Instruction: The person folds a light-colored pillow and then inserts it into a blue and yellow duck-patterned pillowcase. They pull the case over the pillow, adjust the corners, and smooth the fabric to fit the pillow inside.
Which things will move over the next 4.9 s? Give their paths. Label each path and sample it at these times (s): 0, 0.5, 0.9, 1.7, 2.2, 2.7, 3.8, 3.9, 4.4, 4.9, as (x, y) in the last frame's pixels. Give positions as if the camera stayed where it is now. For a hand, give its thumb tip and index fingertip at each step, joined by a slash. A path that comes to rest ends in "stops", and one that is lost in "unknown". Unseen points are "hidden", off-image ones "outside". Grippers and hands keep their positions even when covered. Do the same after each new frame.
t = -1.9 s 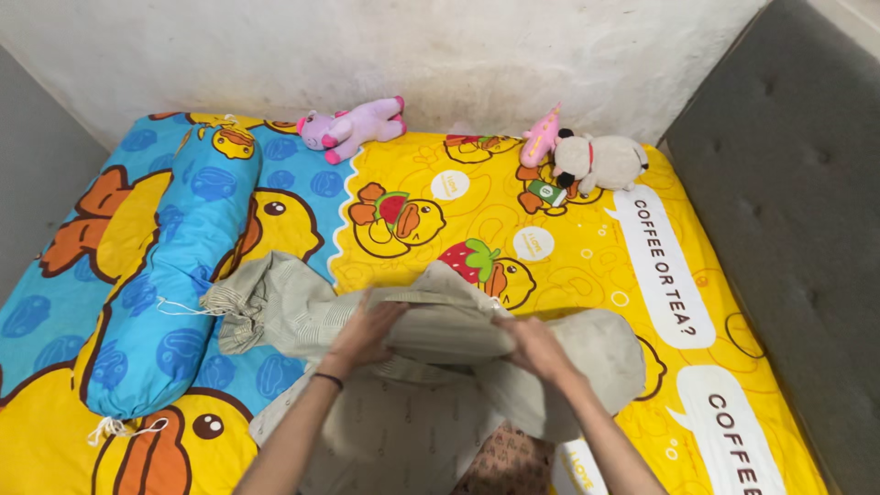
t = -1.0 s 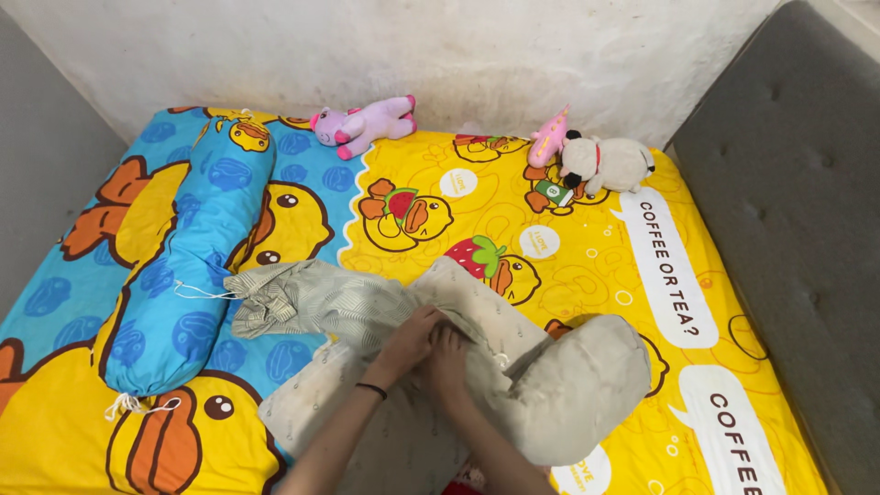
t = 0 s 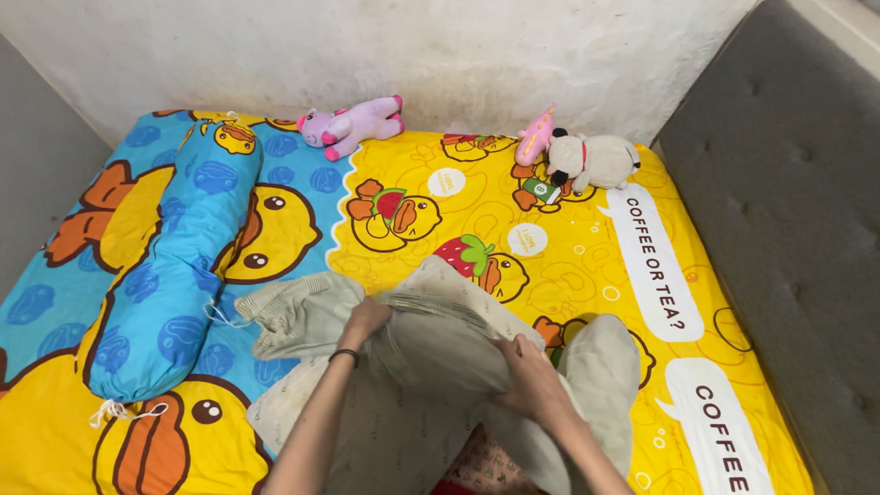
pale green striped bolster cover: (360, 325) (364, 320) (374, 323) (401, 311) (413, 320) (378, 284) (344, 305) (344, 305) (359, 301) (354, 290)
plain grey bolster pillow: (550, 433) (520, 449) (509, 451) (554, 445) (545, 434) (527, 435) (515, 326) (515, 328) (551, 363) (495, 361)
left hand: (388, 305)/(376, 308) (426, 323)/(408, 301) (414, 307)/(415, 307) (324, 223)/(322, 222) (434, 299)/(432, 297) (341, 232)/(333, 234) (403, 278)/(426, 271) (415, 270)/(438, 266) (430, 339)/(426, 321) (353, 278)/(356, 264)
right hand: (487, 399)/(492, 336) (435, 366)/(457, 330) (457, 370)/(476, 331) (532, 410)/(541, 357) (532, 358)/(529, 320) (559, 415)/(550, 375) (555, 262)/(558, 226) (559, 270)/(565, 230) (616, 285)/(610, 276) (506, 281)/(528, 267)

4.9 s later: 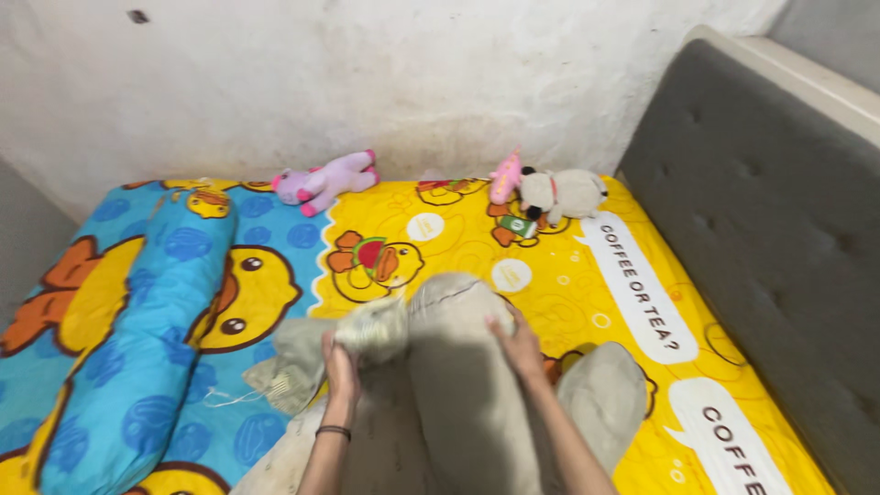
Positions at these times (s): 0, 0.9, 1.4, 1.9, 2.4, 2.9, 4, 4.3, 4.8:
pale green striped bolster cover: (337, 346) (478, 387) (473, 352) outside outside outside hidden hidden hidden
plain grey bolster pillow: (488, 406) (531, 425) (531, 425) (531, 425) (531, 425) (531, 425) (531, 425) (492, 413) (467, 406)
left hand: (336, 334)/(337, 320) (416, 308)/(428, 303) (437, 275)/(461, 281) (626, 384)/(634, 378) outside outside (428, 399)/(426, 394) (394, 423)/(397, 429) (291, 416)/(298, 418)
right hand: (489, 322)/(510, 306) (497, 341)/(492, 292) (494, 320)/(484, 301) (744, 479)/(710, 424) outside outside (505, 395)/(528, 364) (477, 400)/(503, 364) (480, 374)/(469, 348)

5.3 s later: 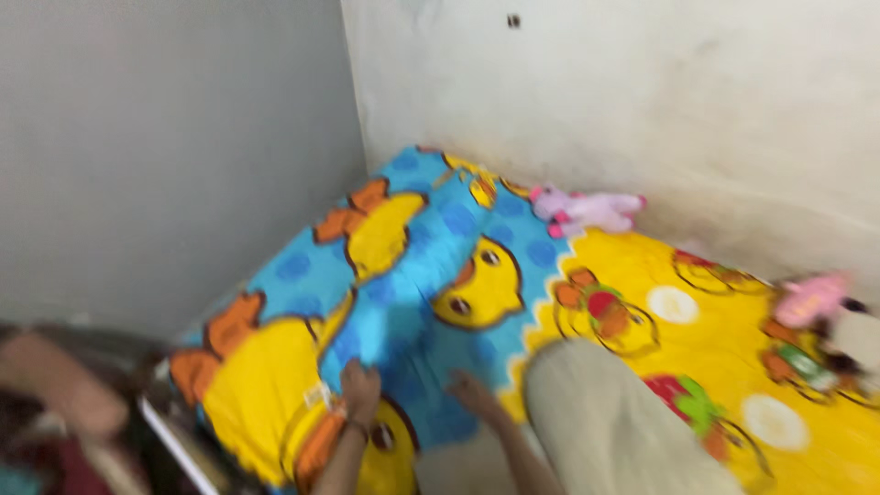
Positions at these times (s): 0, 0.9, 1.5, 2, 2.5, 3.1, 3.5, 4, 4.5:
bolster in blue and yellow duck cover: (406, 282) (408, 246) (547, 353) (674, 493) outside outside outside stops
left hand: (374, 357)/(356, 348) (369, 255)/(366, 270) (564, 338)/(567, 348) (628, 431)/(665, 428) (672, 479)/(656, 435) (690, 424)/(673, 421) (677, 432)/(663, 435) (700, 458)/(698, 411) (690, 449)/(673, 429)
right hand: (438, 387)/(443, 366) (417, 266)/(431, 266) (729, 393)/(724, 361) outside/(869, 463) (748, 489)/(760, 477) (730, 474)/(721, 450) outside/(688, 487) (714, 446)/(710, 437) (732, 466)/(737, 437)

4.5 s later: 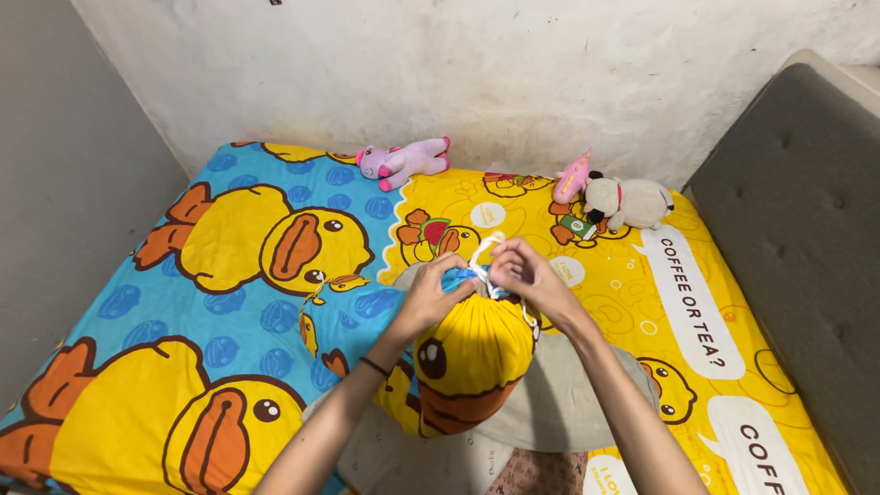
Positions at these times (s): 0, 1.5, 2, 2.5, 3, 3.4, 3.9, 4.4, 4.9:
left hand: (476, 283)/(467, 277) (483, 285)/(476, 270) (485, 284)/(479, 277) (484, 279)/(478, 269) (450, 240)/(450, 241) (465, 204)/(467, 211) (466, 251)/(458, 233) (473, 246)/(468, 215) (441, 225)/(438, 216)
right hand: (492, 276)/(493, 258) (541, 228)/(524, 242) (490, 294)/(485, 276) (498, 233)/(506, 244) (480, 262)/(483, 251) (479, 277)/(483, 270) (478, 257)/(473, 239) (487, 234)/(488, 228) (452, 244)/(453, 231)

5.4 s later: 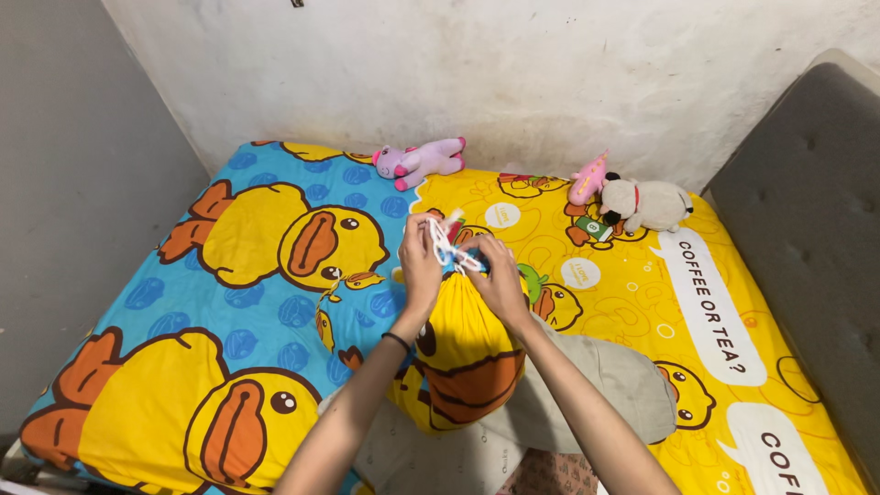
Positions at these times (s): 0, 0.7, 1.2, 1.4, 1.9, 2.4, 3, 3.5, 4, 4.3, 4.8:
bolster in blue and yellow duck cover: (440, 344) (442, 366) (447, 362) (444, 354) (446, 350) (451, 349) stops
left hand: (430, 223)/(435, 220) (474, 339)/(476, 285) (487, 298)/(482, 275) (491, 286)/(487, 270) (478, 261)/(479, 252) (416, 205)/(427, 212) (503, 290)/(490, 276) (502, 282)/(486, 271) (484, 268)/(481, 264) (467, 250)/(475, 256) (498, 294)/(486, 261)
right hand: (464, 266)/(465, 250) (481, 312)/(487, 294) (504, 272)/(507, 283) (508, 260)/(514, 271) (492, 276)/(496, 259) (505, 265)/(505, 265) (519, 225)/(517, 235) (530, 244)/(533, 237) (492, 286)/(496, 274) (497, 286)/(503, 275) (495, 279)/(504, 279)

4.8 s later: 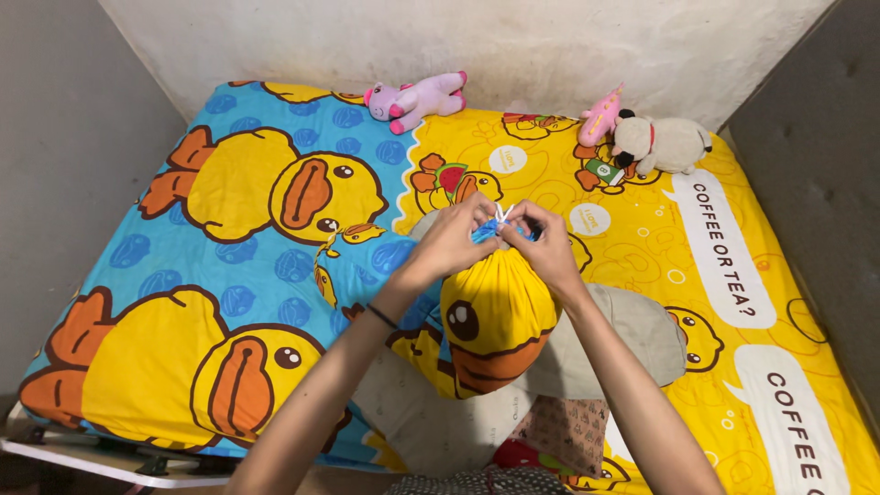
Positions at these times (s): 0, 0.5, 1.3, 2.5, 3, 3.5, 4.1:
bolster in blue and yellow duck cover: (454, 311) (454, 309) (469, 311) (468, 330) (465, 297) (494, 293) (491, 272)
left hand: (503, 246)/(489, 210) (469, 212)/(478, 194) (437, 243)/(461, 214) (480, 293)/(507, 262) (427, 321)/(428, 314) (410, 305)/(403, 305) (599, 314)/(589, 293)
right hand: (500, 230)/(509, 230) (504, 222)/(508, 225) (582, 263)/(560, 220) (515, 327)/(502, 274) (494, 267)/(526, 246) (556, 240)/(591, 237) (528, 213)/(536, 199)

